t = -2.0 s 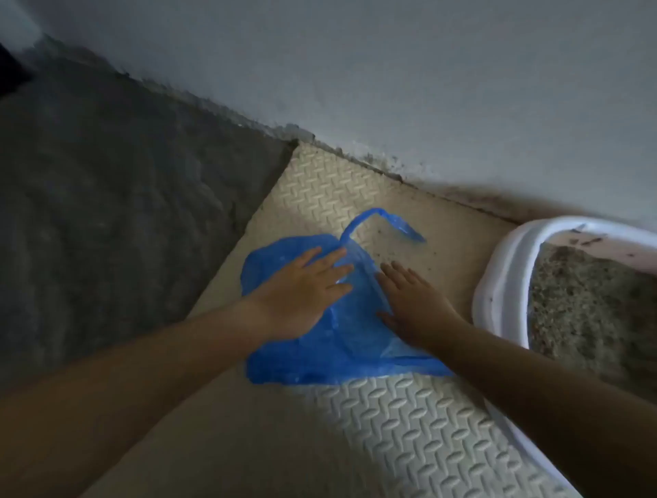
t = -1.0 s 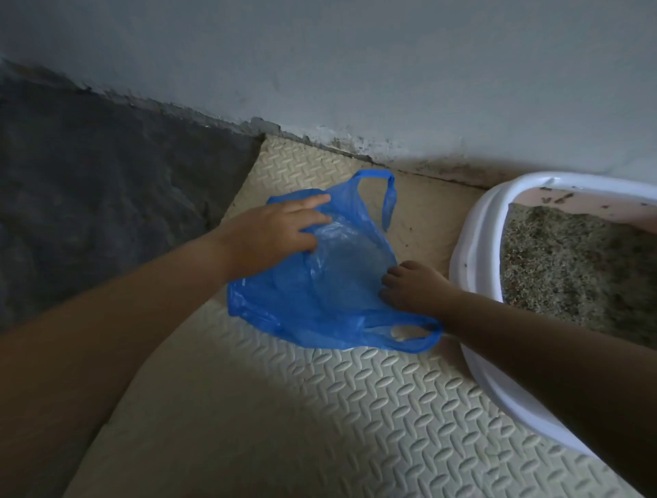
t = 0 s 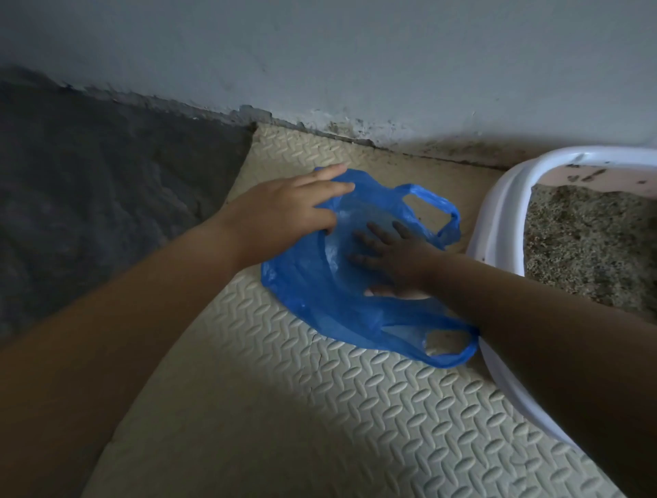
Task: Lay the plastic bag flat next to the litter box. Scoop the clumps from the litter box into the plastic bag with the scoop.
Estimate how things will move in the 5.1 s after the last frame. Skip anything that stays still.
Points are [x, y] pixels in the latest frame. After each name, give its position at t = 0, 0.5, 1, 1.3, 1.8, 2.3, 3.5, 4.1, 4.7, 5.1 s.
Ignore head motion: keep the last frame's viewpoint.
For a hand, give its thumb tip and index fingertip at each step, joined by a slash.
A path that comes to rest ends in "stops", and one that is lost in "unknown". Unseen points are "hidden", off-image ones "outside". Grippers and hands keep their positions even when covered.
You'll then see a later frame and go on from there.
blue plastic bag: [344, 275] [348, 273] [348, 281] [346, 264] [383, 241] [391, 260] [388, 251] stops
gray slotted litter scoop: hidden hidden hidden hidden hidden hidden outside outside outside [630, 269]
left hand: [321, 221]/[320, 232] [327, 221]/[323, 230] [313, 217]/[318, 232] [318, 212]/[318, 222] [343, 224]/[356, 232] [362, 231]/[369, 245] [543, 282]/[531, 221] [542, 283]/[528, 217] [542, 271]/[527, 207] [542, 269]/[526, 208]
right hand: [363, 289]/[347, 249] [335, 288]/[318, 248] [336, 302]/[314, 264] [360, 272]/[337, 236] [430, 254]/[411, 196] [444, 265]/[433, 201] outside outside outside [648, 282]/[651, 295]

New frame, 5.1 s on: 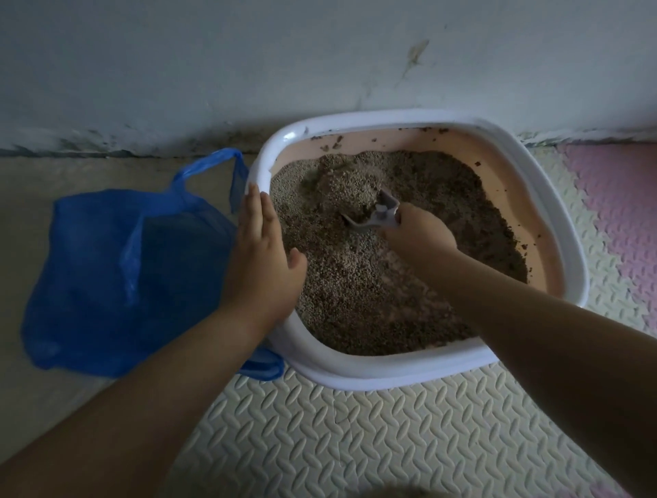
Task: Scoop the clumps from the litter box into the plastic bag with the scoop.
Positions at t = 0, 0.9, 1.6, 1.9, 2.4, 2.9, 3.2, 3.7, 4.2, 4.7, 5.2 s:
blue plastic bag: [133, 277] [133, 277] [133, 277] [133, 277] [133, 277] [133, 277] [133, 277] [160, 295] [147, 299] stops
gray slotted litter scoop: [380, 216] [416, 227] [428, 219] [426, 221] [414, 224] [407, 231] [377, 236] [270, 272] [231, 271] [154, 264] [165, 257]
left hand: [296, 243]/[263, 190] [294, 243]/[263, 188] [295, 243]/[263, 188] [296, 242]/[264, 186] [296, 243]/[263, 187] [299, 242]/[263, 188] [253, 234]/[241, 169] [138, 262]/[103, 245] [107, 248]/[82, 269] [87, 251]/[63, 271] [82, 249]/[61, 268]
right hand: [393, 222]/[398, 232] [423, 249]/[443, 253] [429, 250]/[444, 249] [440, 249]/[454, 248] [432, 245]/[450, 243] [429, 250]/[443, 251] [399, 261]/[407, 253] [293, 286]/[306, 277] [263, 274]/[265, 266] [200, 255]/[172, 245] [210, 251]/[184, 241]

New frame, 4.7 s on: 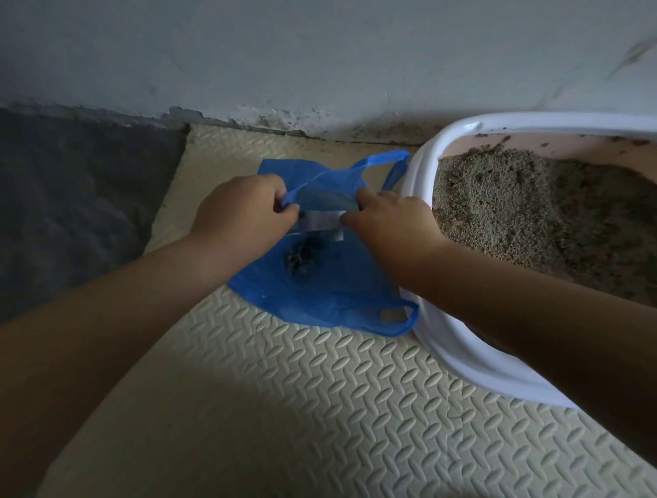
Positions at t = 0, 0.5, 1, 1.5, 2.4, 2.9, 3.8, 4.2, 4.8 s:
blue plastic bag: [313, 257] [316, 254] [326, 253] [310, 229] stops
gray slotted litter scoop: [331, 223] [342, 219] [433, 241] [579, 316] [477, 209] [543, 218] [591, 219] [584, 219] [568, 231]
left hand: [293, 201]/[275, 212] [290, 198]/[275, 210] [325, 199]/[310, 196] [453, 225]/[432, 172] [442, 227]/[430, 169] stops
right hand: [370, 223]/[346, 210] [381, 221]/[358, 209] [470, 274]/[472, 250] [607, 333]/[618, 336] [488, 228]/[495, 237] [544, 250]/[550, 255] [600, 265]/[603, 261] [604, 263]/[604, 254] [594, 273]/[590, 265]

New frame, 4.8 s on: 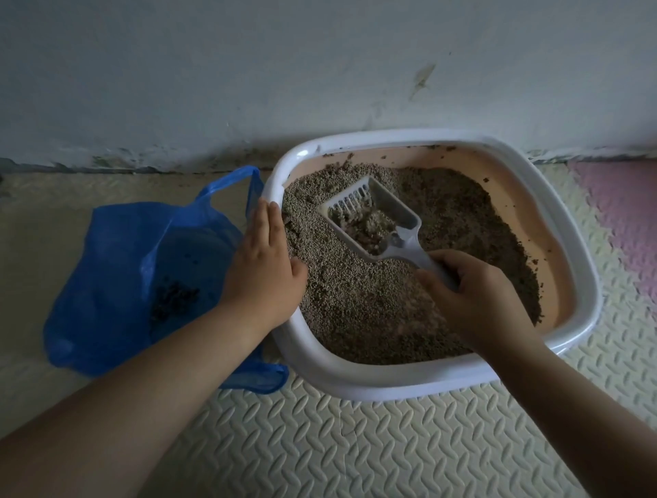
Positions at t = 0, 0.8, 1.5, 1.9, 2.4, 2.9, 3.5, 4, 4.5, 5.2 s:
blue plastic bag: [147, 282] [147, 282] [174, 302] [168, 309] [170, 305] [167, 302] [165, 303] [173, 304] [148, 282] [148, 282]
gray slotted litter scoop: [395, 237] [392, 246] [284, 286] [229, 286] [167, 284] [166, 280] [142, 279] [320, 239] [418, 284] [346, 301]
left hand: [298, 250]/[271, 196] [296, 251]/[272, 198] [151, 275]/[122, 268] [139, 278]/[121, 293] [132, 280]/[118, 297] [125, 275]/[110, 292] [121, 272]/[105, 290] [188, 252]/[177, 256] [302, 244]/[275, 197] [310, 229]/[281, 194]
right hand: [418, 271]/[417, 263] [413, 282]/[413, 270] [325, 321]/[313, 311] [281, 294]/[267, 276] [200, 278]/[207, 240] [160, 264]/[165, 233] [154, 272]/[158, 247] [392, 226]/[395, 208] [470, 303]/[473, 287] [370, 327]/[373, 338]

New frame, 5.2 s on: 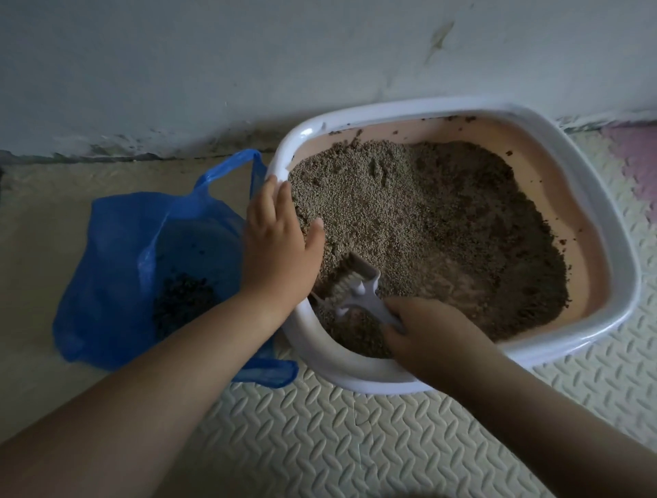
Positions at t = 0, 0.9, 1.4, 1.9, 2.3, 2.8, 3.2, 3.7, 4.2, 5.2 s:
gray slotted litter scoop: [357, 292] [390, 195] [430, 214] [435, 211] [414, 222] [397, 261] [356, 237] [342, 213] [402, 209] [439, 203]
left hand: [317, 215]/[285, 179] [308, 225]/[283, 176] [309, 228]/[282, 180] [311, 229]/[283, 180] [312, 228]/[283, 177] [310, 227]/[282, 177] stops
right hand: [384, 318]/[387, 329] [403, 247]/[412, 246] [443, 273]/[443, 266] [442, 277]/[441, 272] [437, 280]/[434, 275] [425, 298]/[425, 309] [380, 260]/[388, 275] [361, 243]/[371, 247] [414, 262]/[421, 259] [445, 265]/[451, 264]

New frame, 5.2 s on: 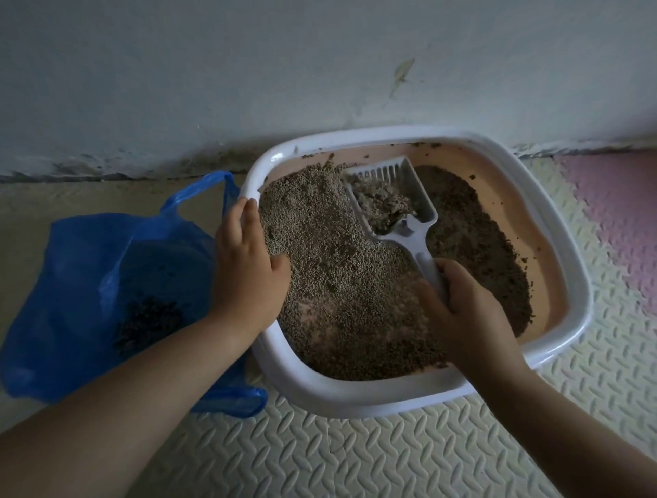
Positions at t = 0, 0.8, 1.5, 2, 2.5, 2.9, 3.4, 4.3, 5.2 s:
blue plastic bag: [113, 301] [113, 301] [113, 301] [113, 301] [113, 301] [113, 301] [113, 301] [113, 301] [138, 325]
gray slotted litter scoop: [406, 225] [361, 275] [317, 241] [383, 224] [386, 230] [384, 231] [386, 234] [375, 247] [215, 324]
left hand: [278, 249]/[252, 198] [272, 248]/[252, 198] [273, 248]/[252, 196] [274, 249]/[254, 198] [275, 250]/[254, 201] [277, 249]/[253, 198] [277, 249]/[253, 198] [279, 247]/[253, 196] [97, 294]/[78, 309]
right hand: [412, 284]/[418, 283] [397, 314]/[391, 310] [338, 269]/[347, 273] [401, 279]/[404, 271] [406, 289]/[409, 275] [403, 289]/[406, 278] [405, 284]/[402, 274] [400, 297]/[394, 275] [283, 360]/[240, 367]

